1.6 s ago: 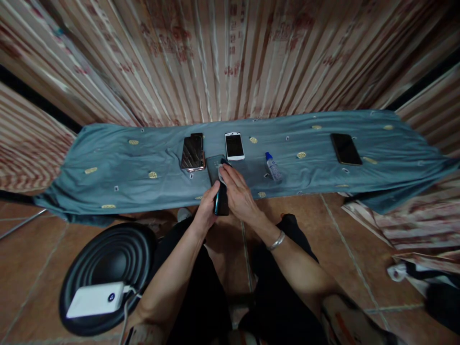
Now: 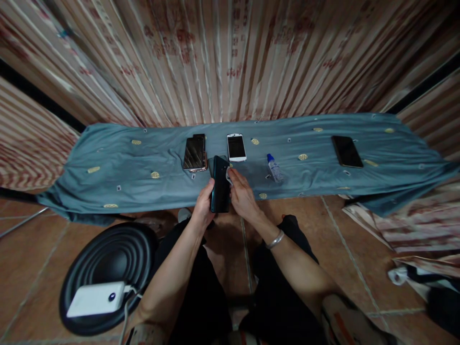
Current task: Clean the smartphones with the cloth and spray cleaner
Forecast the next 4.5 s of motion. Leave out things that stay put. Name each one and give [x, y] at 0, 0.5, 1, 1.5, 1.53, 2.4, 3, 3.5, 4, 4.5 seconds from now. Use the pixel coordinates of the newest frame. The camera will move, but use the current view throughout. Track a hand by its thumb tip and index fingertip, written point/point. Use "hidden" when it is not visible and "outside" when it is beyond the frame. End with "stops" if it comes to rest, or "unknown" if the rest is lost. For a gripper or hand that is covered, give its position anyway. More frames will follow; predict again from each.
dark teal smartphone: [220, 186] [221, 189] [222, 191] [218, 191] [218, 191] [214, 196] [209, 195] stops
small white cleaning wipe: [229, 174] [225, 175] [221, 175] [218, 178] [219, 178] [220, 176] [222, 176] [214, 184] [219, 180] [221, 178]
left hand: [214, 177]/[222, 180] [221, 178]/[225, 183] [221, 179]/[225, 182] [221, 181]/[221, 178] [222, 182]/[221, 179] [216, 191]/[217, 186] [201, 187]/[217, 189] [197, 187]/[209, 183] [198, 187]/[214, 185] [202, 187]/[216, 185]
right hand: [233, 186]/[225, 169] [232, 187]/[221, 169] [229, 187]/[216, 171] [228, 191]/[214, 176] [228, 190]/[215, 175] [228, 188]/[217, 168] [226, 188]/[219, 169] [222, 196]/[209, 180] [224, 191]/[214, 176] [227, 189]/[216, 173]

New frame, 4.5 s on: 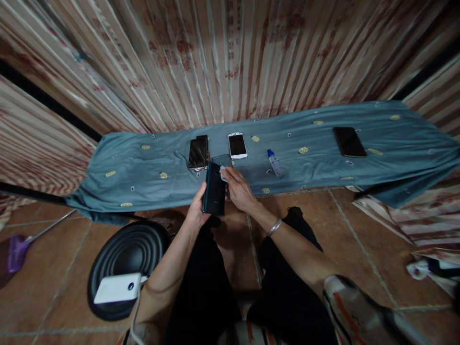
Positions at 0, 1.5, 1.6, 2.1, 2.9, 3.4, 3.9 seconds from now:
small white cleaning wipe: [224, 174] [212, 188] [213, 188] [211, 193] [211, 195] [218, 182] [222, 183]
right hand: [229, 184]/[218, 170] [221, 197]/[206, 185] [221, 196]/[206, 184] [219, 200]/[204, 192] [222, 204]/[206, 194] [226, 194]/[214, 179] [228, 192]/[217, 180]

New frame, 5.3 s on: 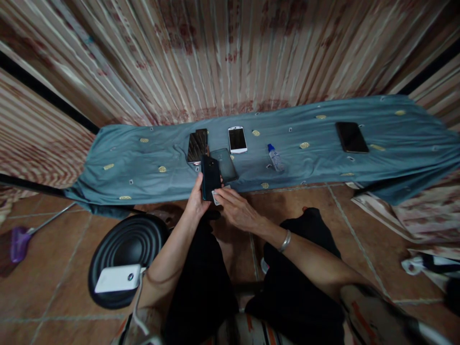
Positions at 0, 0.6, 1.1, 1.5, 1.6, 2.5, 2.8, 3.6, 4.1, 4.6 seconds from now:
dark teal smartphone: [211, 179] [216, 182] [216, 178] [216, 180] [216, 180] [212, 180] [214, 180] [218, 178] [218, 186] [222, 186]
small white cleaning wipe: [216, 196] [221, 178] [212, 190] [208, 204] [210, 203] [225, 198] [221, 195] [218, 188] [219, 170] [220, 162]
left hand: [200, 173]/[217, 173] [211, 174]/[220, 175] [208, 174]/[220, 178] [206, 174]/[224, 180] [205, 175]/[224, 179] [201, 174]/[218, 173] [204, 174]/[220, 173] [211, 174]/[221, 176] [216, 175]/[222, 171] [219, 174]/[225, 174]
right hand: [225, 204]/[210, 197] [227, 189]/[215, 175] [220, 199]/[205, 188] [218, 211]/[203, 206] [220, 211]/[204, 207] [232, 203]/[221, 202] [231, 203]/[216, 197] [227, 199]/[212, 185] [227, 183]/[214, 168] [226, 172]/[215, 158]

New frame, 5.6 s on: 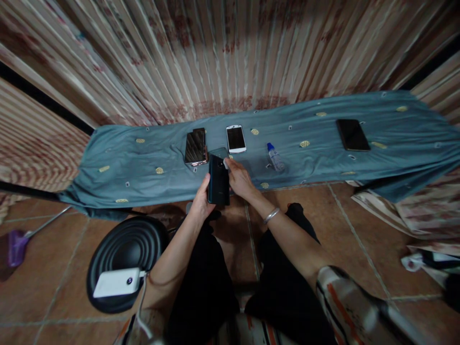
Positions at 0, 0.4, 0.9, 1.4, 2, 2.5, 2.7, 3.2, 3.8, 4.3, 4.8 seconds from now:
small white cleaning wipe: [226, 164] [226, 170] [225, 175] [224, 183] [221, 195] [211, 201] [212, 195] [216, 186] [222, 167] [227, 166] [225, 172]
left hand: [209, 174]/[221, 175] [207, 174]/[220, 172] [206, 173]/[218, 172] [204, 173]/[218, 173] [201, 171]/[218, 172] [202, 170]/[220, 174] [206, 171]/[220, 175] [211, 172]/[218, 179] [219, 176]/[224, 175] [217, 175]/[223, 176] [213, 174]/[220, 175]
right hand: [231, 173]/[222, 160] [230, 175]/[221, 166] [229, 180]/[219, 171] [229, 187]/[219, 180] [225, 199]/[215, 196] [220, 205]/[204, 200] [220, 200]/[205, 193] [223, 190]/[208, 184] [230, 175]/[217, 163] [234, 174]/[223, 161] [231, 179]/[221, 166]

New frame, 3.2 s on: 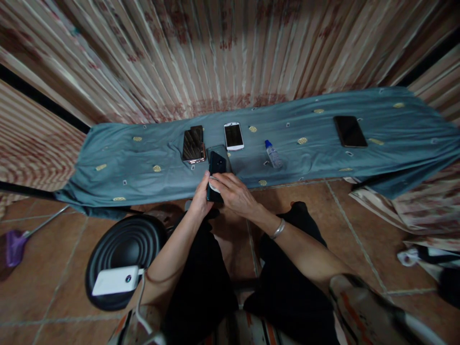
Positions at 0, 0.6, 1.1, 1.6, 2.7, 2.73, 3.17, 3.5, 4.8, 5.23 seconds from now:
dark teal smartphone: [216, 172] [219, 183] [219, 181] [216, 179] [220, 182] [220, 181] [220, 177] [223, 170] [220, 179] [223, 183]
small white cleaning wipe: [213, 183] [219, 165] [225, 163] [223, 169] [224, 167] [225, 167] [228, 182] [232, 178] [236, 160] [228, 166]
left hand: [208, 170]/[215, 176] [216, 173]/[221, 173] [214, 172]/[220, 174] [210, 171]/[217, 173] [216, 173]/[220, 174] [216, 173]/[220, 174] [223, 178]/[214, 168] [230, 182]/[216, 165] [211, 177]/[219, 177] [216, 178]/[222, 180]
right hand: [221, 187]/[206, 181] [228, 172]/[214, 160] [232, 172]/[220, 158] [229, 176]/[219, 164] [230, 174]/[219, 161] [231, 174]/[220, 161] [227, 173]/[218, 170] [226, 175]/[221, 176] [236, 154]/[234, 155] [232, 168]/[223, 159]

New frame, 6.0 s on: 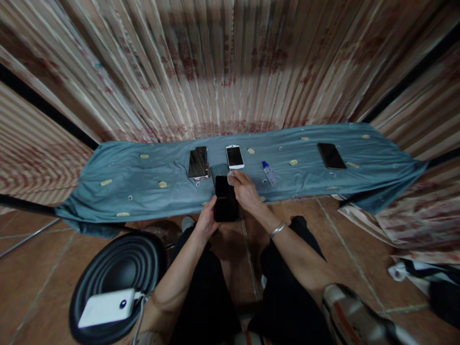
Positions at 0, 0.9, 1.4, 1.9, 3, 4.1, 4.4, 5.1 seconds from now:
dark teal smartphone: [226, 199] [224, 203] [221, 200] [218, 198] [224, 200] [217, 204] [213, 205] [214, 196]
small white cleaning wipe: [231, 179] [217, 182] [225, 179] [225, 182] [230, 181] [210, 182] [207, 189] [207, 196]
left hand: [218, 195]/[225, 194] [221, 196]/[221, 197] [215, 195]/[218, 195] [212, 194]/[217, 192] [219, 195]/[223, 195] [212, 195]/[214, 194] [204, 190]/[213, 190] [199, 192]/[214, 191]
right hand: [236, 184]/[226, 177] [224, 189]/[213, 180] [231, 186]/[221, 176] [232, 190]/[221, 179] [235, 189]/[227, 178] [216, 191]/[205, 182] [215, 198]/[203, 189] [217, 206]/[203, 197]

